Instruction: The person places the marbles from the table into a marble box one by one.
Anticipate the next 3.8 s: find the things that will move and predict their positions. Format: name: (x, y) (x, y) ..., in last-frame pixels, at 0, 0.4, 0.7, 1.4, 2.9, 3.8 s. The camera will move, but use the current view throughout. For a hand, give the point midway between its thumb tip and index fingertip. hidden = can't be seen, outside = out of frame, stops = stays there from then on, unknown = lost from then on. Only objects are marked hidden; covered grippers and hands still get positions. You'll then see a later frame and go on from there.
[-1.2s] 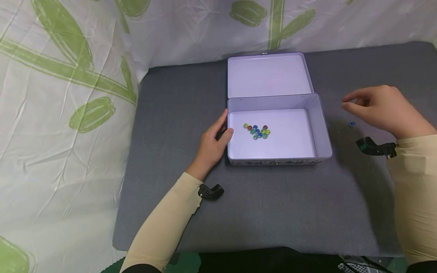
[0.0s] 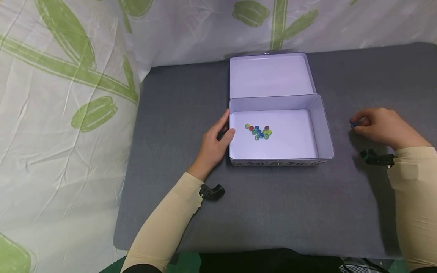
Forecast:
blue glass marble: (353, 125) (354, 125) (353, 121) (346, 104) (272, 99) (260, 112)
right hand: (349, 125) (348, 126) (348, 122) (340, 105) (270, 102) (258, 114)

